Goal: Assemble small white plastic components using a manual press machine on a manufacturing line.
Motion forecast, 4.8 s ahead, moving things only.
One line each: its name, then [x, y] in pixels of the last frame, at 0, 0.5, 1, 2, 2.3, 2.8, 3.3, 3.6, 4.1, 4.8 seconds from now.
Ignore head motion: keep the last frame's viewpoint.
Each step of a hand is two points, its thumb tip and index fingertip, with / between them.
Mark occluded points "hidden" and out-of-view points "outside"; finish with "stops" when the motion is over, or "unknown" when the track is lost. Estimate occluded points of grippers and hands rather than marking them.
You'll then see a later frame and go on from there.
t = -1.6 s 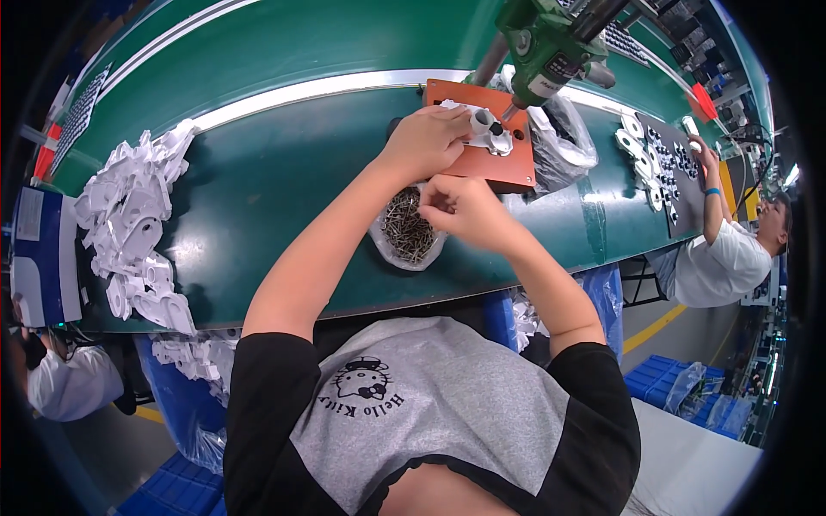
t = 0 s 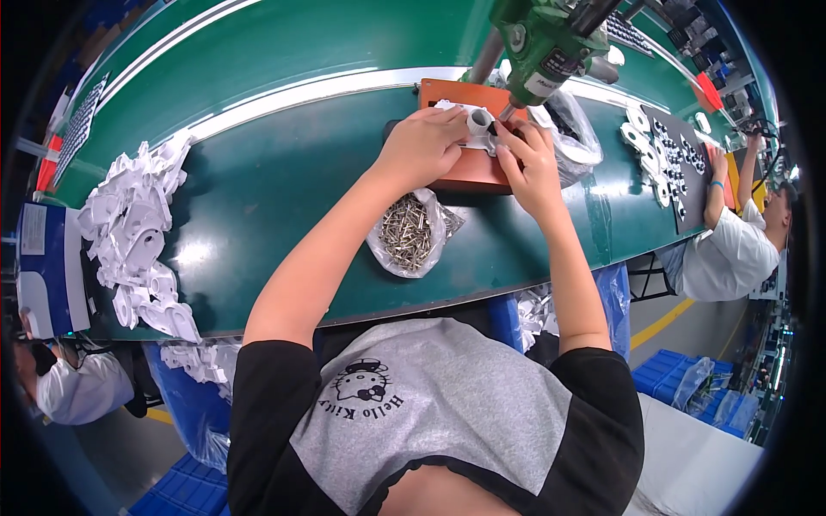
white plastic housing assembly: [472, 126] [472, 126] [472, 126] [344, 28] [329, 12] stops
metal press lever: hidden [626, 36] [664, 119] [605, 33] stops
white plastic housing with tube socket: [172, 320] [172, 320] [172, 320] [172, 320] [172, 320] [178, 316] [326, 224] [386, 202] [436, 200] [471, 186]
white plastic cover plate with hole: hidden hidden hidden [618, 129] [632, 157] [644, 153] [434, 225] [417, 220] [452, 200] [479, 198]
left hand: [451, 140]/[471, 118] [459, 146]/[469, 136] [439, 147]/[454, 135] [342, 39]/[337, 35] [308, 109]/[290, 82] [193, 311]/[167, 309] [309, 219]/[303, 219] [357, 220]/[374, 215] [426, 249]/[421, 224] [453, 216]/[455, 206]
right hand: [500, 149]/[497, 125] [620, 56]/[614, 43] [727, 136]/[726, 134] [612, 140]/[628, 127] [630, 166]/[634, 157] [641, 168]/[638, 160] [450, 238]/[449, 171] [436, 223]/[428, 164] [451, 190]/[426, 176] [479, 191]/[463, 177]

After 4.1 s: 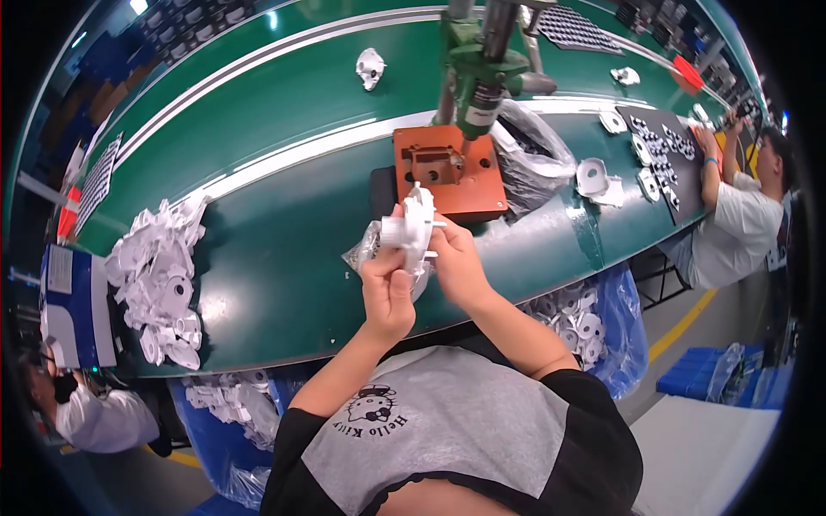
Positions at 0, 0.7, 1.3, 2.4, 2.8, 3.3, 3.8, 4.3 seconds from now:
white plastic housing with tube socket: [404, 231] [438, 214] [452, 177] [444, 163] [440, 164] stops
white plastic cover plate with hole: [422, 230] [457, 222] [469, 181] [462, 177] stops
left hand: [402, 273]/[397, 253] [421, 242]/[425, 235] [432, 209]/[420, 202] [432, 186]/[432, 176] [428, 186]/[437, 172] [423, 179]/[438, 163] stops
right hand: [423, 222]/[403, 213] [448, 219]/[434, 209] [504, 169]/[501, 159] [475, 155]/[472, 153] [470, 155]/[474, 152] [407, 251]/[407, 245] [395, 263]/[392, 256] [412, 247]/[413, 238]

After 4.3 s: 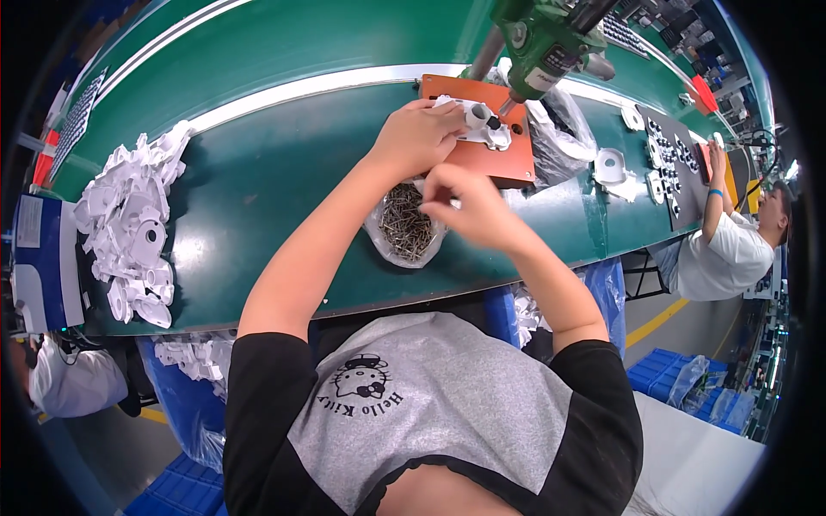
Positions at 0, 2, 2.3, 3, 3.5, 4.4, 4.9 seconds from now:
metal press lever: hidden [605, 32] [623, 151] [623, 128] [684, 59] hidden hidden
white plastic housing with tube socket: [475, 121] [475, 121] [475, 121] [475, 121] [509, 128] [341, 35] [481, 12]
white plastic cover plate with hole: [496, 139] [496, 139] [496, 139] [496, 139] [522, 144] [341, 35] [479, 15]
small black plastic cap: [493, 123] [493, 123] [493, 123] [493, 123] [514, 125] hidden hidden
left hand: [448, 132]/[465, 116] [455, 141]/[456, 130] [451, 141]/[455, 129] [445, 135]/[445, 123] [482, 128]/[480, 106] [350, 47]/[314, 28] [144, 296]/[126, 316]

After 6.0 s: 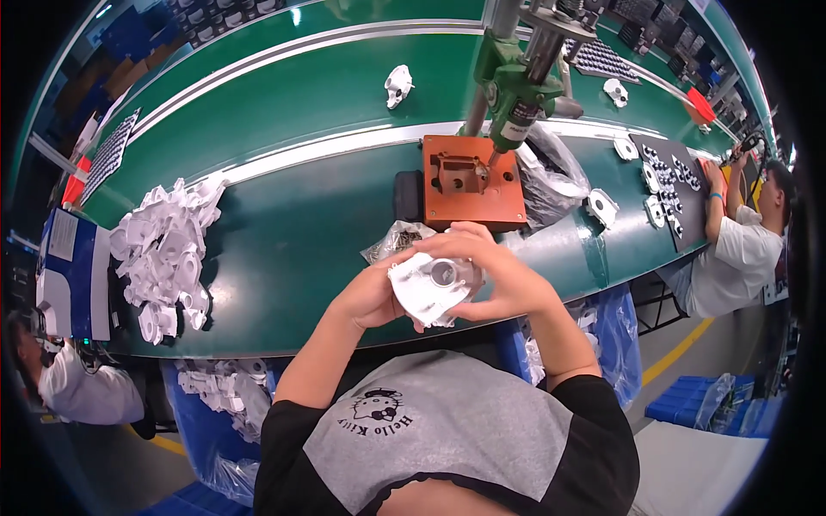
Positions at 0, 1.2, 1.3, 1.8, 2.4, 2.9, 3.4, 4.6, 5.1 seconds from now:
white plastic housing with tube socket: [430, 286] [440, 246] [428, 272] [426, 288] [462, 175] [478, 166] [472, 173] hidden [474, 173]
white plastic cover plate with hole: [439, 304] [431, 286] [425, 289] [423, 298] [454, 182] [488, 178] [485, 187] hidden [487, 189]
left hand: [407, 248]/[441, 251] [418, 244]/[449, 252] [407, 239]/[441, 251] [410, 247]/[438, 255] [442, 198]/[447, 181] [470, 187]/[475, 171] [467, 201]/[471, 186] unknown
right hand: [451, 311]/[430, 256] [448, 266]/[454, 219] [448, 296]/[436, 256] [444, 311]/[430, 276] [540, 163]/[544, 157] [550, 159]/[550, 157] [542, 153]/[534, 134] [503, 173]/[504, 166] [493, 176]/[495, 169]

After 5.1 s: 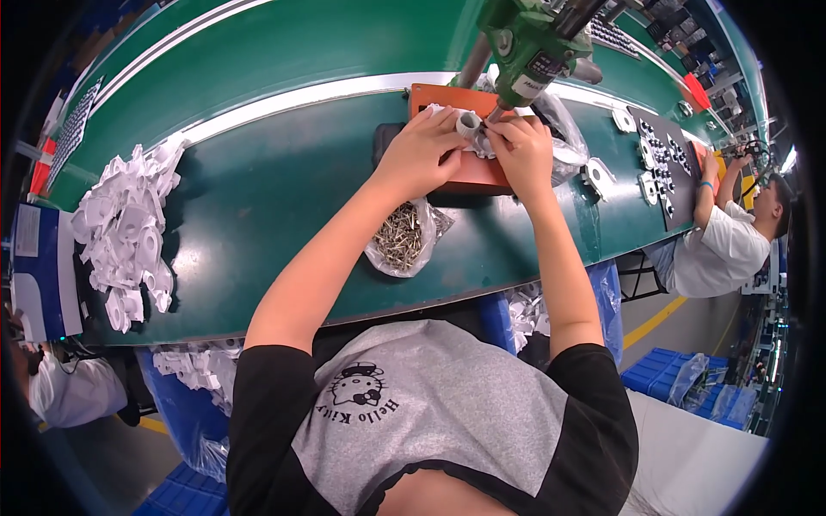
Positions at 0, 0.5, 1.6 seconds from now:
right hand: [490, 134]/[493, 125] [495, 147]/[491, 140] [382, 243]/[377, 231]

